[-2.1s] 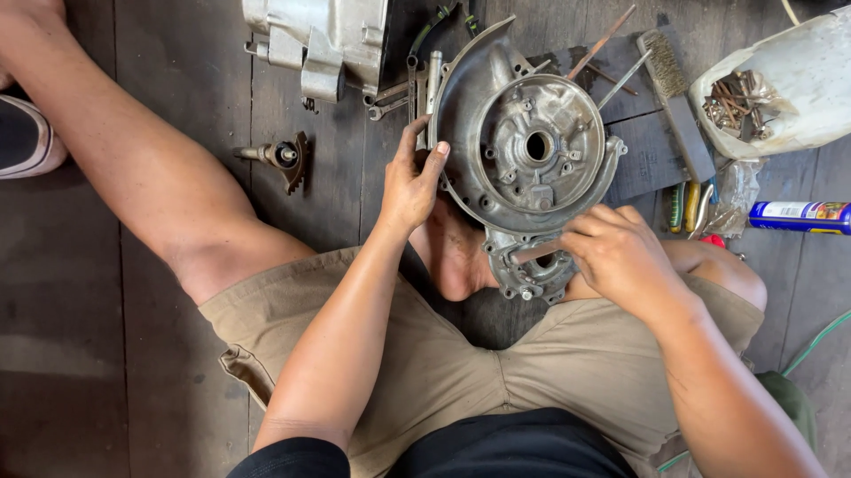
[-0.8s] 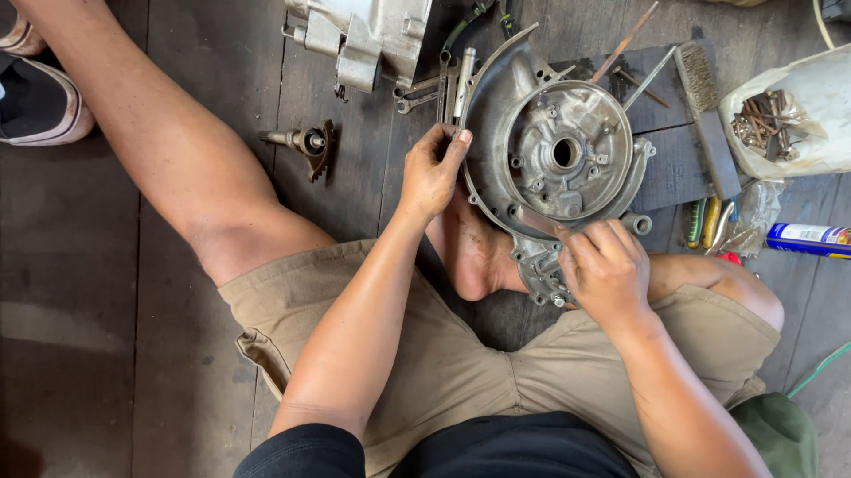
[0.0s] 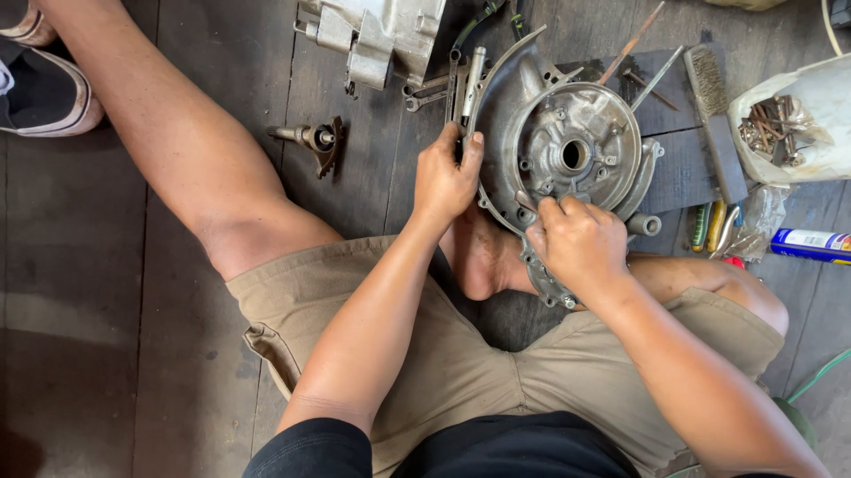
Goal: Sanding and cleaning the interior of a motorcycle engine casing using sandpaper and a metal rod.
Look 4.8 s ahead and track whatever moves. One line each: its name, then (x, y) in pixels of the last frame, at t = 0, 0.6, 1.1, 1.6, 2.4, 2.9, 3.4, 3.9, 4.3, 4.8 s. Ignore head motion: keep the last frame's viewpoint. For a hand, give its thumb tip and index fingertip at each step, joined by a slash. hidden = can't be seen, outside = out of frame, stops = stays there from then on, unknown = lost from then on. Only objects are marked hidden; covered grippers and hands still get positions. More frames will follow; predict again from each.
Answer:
aluminium engine casing half with two long studs: (566, 161) (564, 155) (563, 166) (616, 185) outside (681, 235) (597, 287) (586, 307) (597, 327) (611, 319)
folded piece of sandpaper: (529, 208) (522, 180) (526, 121) (749, 203) (794, 271) (789, 303) (748, 349) (757, 359) (746, 374) (778, 353)
left hand: (479, 136)/(471, 147) (476, 138)/(468, 144) (478, 138)/(466, 143) (542, 198)/(535, 158) (695, 235)/(782, 179) (579, 234)/(563, 228) (514, 297)/(502, 266) (508, 313)/(486, 290) (519, 332)/(494, 301) (538, 338)/(510, 305)
right hand: (540, 214)/(553, 224) (521, 192)/(544, 209) (530, 104)/(538, 116) (766, 190)/(764, 196) (788, 272)/(776, 273) (778, 301)/(775, 291) (741, 340)/(765, 352) (749, 355)/(768, 353) (739, 364)/(756, 360) (766, 356)/(785, 347)

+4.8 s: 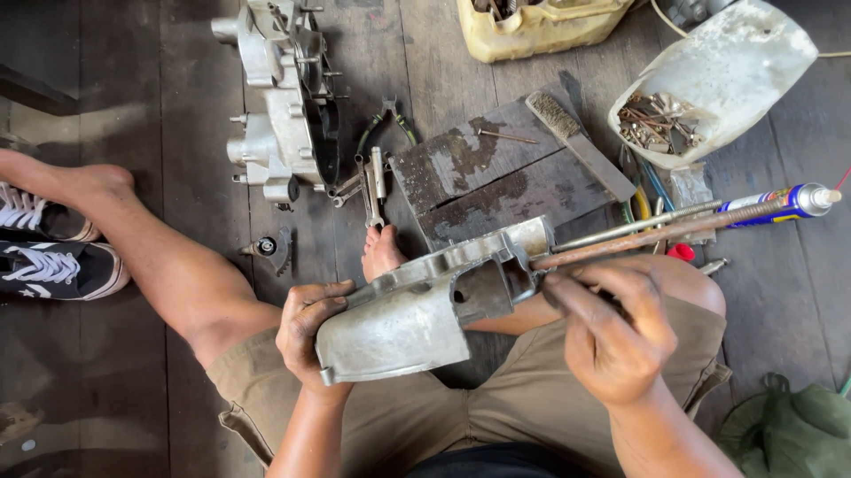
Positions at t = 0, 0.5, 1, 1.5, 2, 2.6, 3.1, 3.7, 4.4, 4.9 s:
aluminium engine casing half with two long studs: (436, 303) (464, 313) (460, 308) (458, 307) (458, 301) stops
folded piece of sandpaper: (558, 292) (560, 301) (522, 359) (532, 360) (533, 356) (534, 325) (539, 330) (514, 341) (519, 324) (515, 339)
left hand: (364, 326)/(341, 307) (395, 384)/(408, 305) (426, 397)/(403, 366) (439, 400)/(412, 372) (443, 402)/(416, 368) (437, 412)/(408, 372) (432, 403)/(404, 367) (426, 402)/(397, 366) (431, 414)/(400, 371) (425, 397)/(394, 359)
right hand: (563, 299)/(548, 284) (573, 308)/(559, 288) (513, 339)/(516, 334) (523, 337)/(523, 335) (516, 342)/(531, 338) (523, 325)/(518, 317) (544, 329)/(550, 324) (521, 348)/(515, 314) (526, 351)/(518, 332) (527, 353)/(519, 330)

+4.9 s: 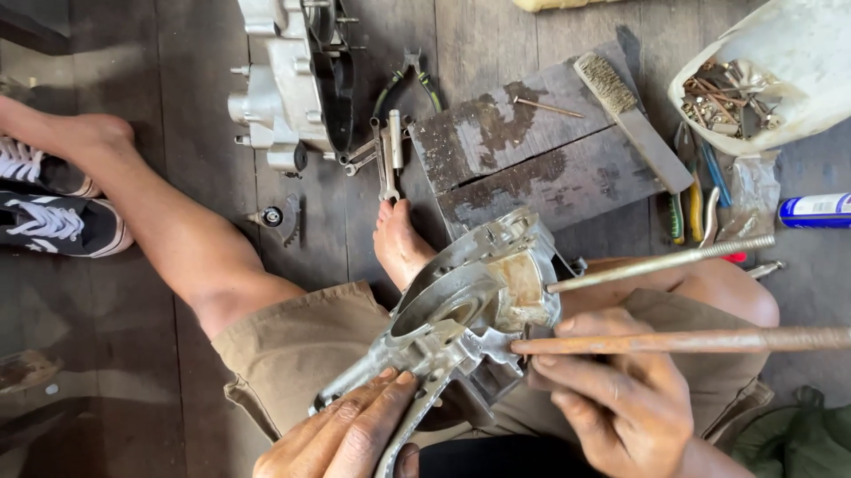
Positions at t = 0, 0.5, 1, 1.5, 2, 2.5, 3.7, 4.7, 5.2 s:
folded piece of sandpaper: (539, 361) (552, 317) (533, 382) (548, 395) (574, 349) (553, 387) (559, 379) (603, 331) (570, 341)
left hand: (431, 432)/(400, 377) (424, 435)/(391, 378) (428, 431)/(393, 380) (437, 437)/(405, 381) (437, 433)/(406, 380) (448, 439)/(415, 375) (451, 442)/(419, 380) (445, 443)/(410, 387) (446, 444)/(412, 384)
right hand: (551, 380)/(544, 352) (552, 375)/(548, 342) (550, 391)/(535, 365) (539, 385)/(530, 370) (534, 373)/(538, 372) (542, 371)/(540, 365) (545, 374)/(553, 368) (536, 365)/(541, 366) (538, 341)/(542, 346)

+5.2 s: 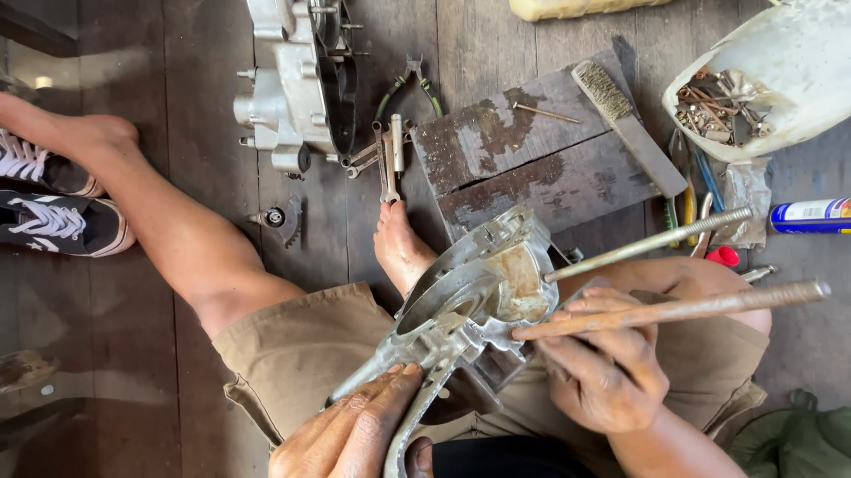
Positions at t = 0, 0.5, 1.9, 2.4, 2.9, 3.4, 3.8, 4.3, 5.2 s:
aluminium engine casing half with two long studs: (472, 312) (470, 313) (471, 316) (471, 319) (462, 320) (465, 317) (469, 317) (430, 329) (424, 326)
folded piece of sandpaper: (565, 332) (579, 342) (564, 338) (578, 310) (611, 280) (621, 286) (626, 287) (849, 264) (608, 250)
left hand: (444, 428)/(410, 371) (444, 428)/(411, 374) (458, 429)/(421, 372) (449, 430)/(415, 377) (437, 430)/(406, 376) (434, 426)/(405, 377) (436, 428)/(406, 376) (390, 450)/(375, 373) (350, 401)/(350, 382)
right hand: (534, 333)/(537, 337) (568, 325)/(576, 341) (548, 348)/(554, 361) (555, 332)/(561, 341) (629, 287)/(633, 259) (636, 301)/(622, 223) (671, 268)/(624, 212) outside (604, 255)/(584, 205)

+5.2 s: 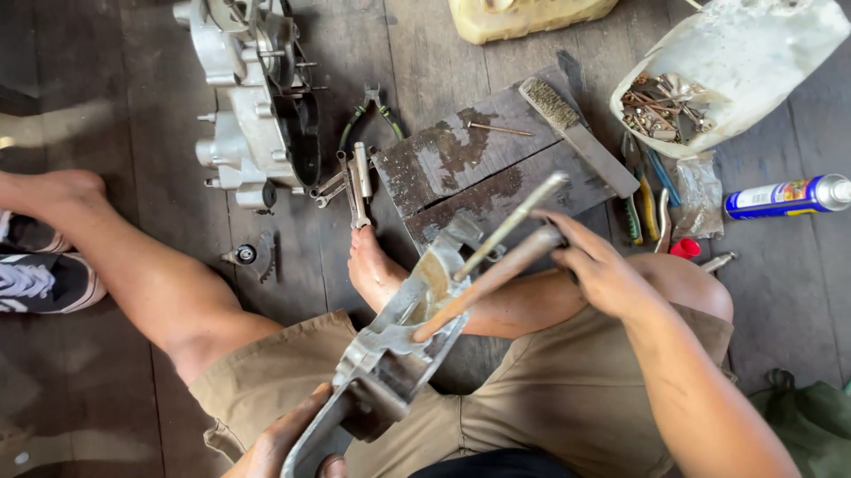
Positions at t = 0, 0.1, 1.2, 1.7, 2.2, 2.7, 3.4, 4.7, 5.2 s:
aluminium engine casing half with two long studs: (396, 339) (387, 337) (491, 350) hidden hidden hidden (443, 332) (455, 333) (458, 325)
folded piece of sandpaper: (564, 252) (537, 213) (448, 157) (539, 206) (515, 284) (502, 321) (526, 298) (528, 333) (532, 319)
left hand: (328, 419)/(326, 400) (304, 402)/(332, 404) outside unknown
right hand: (561, 258)/(539, 213) (532, 232)/(523, 191) (464, 175)/(442, 163) (543, 210)/(534, 183) (497, 314)/(508, 324) (492, 350)/(497, 360) (488, 360)/(488, 366) (517, 333)/(520, 330) (506, 346)/(507, 347)

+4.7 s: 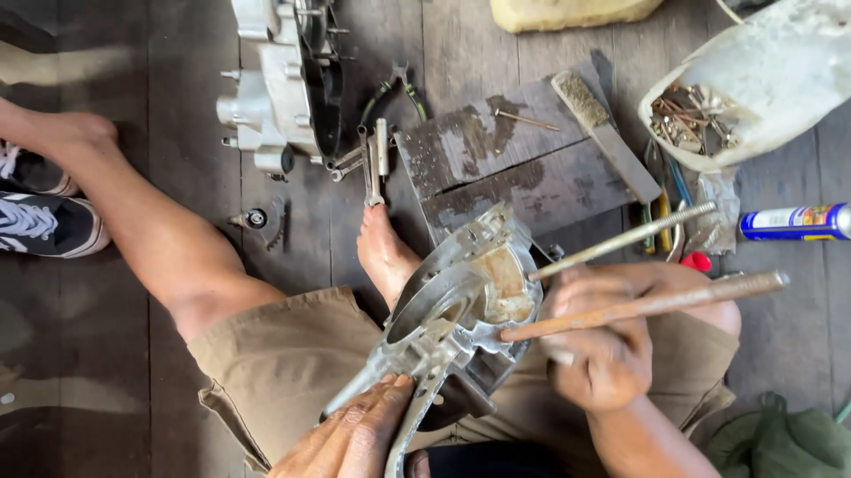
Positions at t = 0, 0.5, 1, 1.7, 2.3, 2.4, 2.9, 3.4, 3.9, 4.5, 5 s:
aluminium engine casing half with two long studs: (459, 316) (463, 308) (462, 304) (455, 308) (462, 296) (464, 294) (461, 295) (455, 298) (451, 295) (451, 303) (454, 308)
folded piece of sandpaper: (558, 332) (564, 317) (574, 303) (570, 305) (568, 294) (571, 274) (555, 298) (551, 313) (541, 320) (591, 277) (626, 306)
right hand: (547, 330)/(551, 327) (533, 343)/(536, 344) (524, 357)/(527, 364) (526, 351)/(527, 360) (512, 366)/(514, 370) (528, 340)/(530, 339) (526, 364)/(528, 363) (525, 353)/(527, 354) (512, 347)/(516, 348) (616, 269)/(603, 253) (610, 308)/(621, 293)

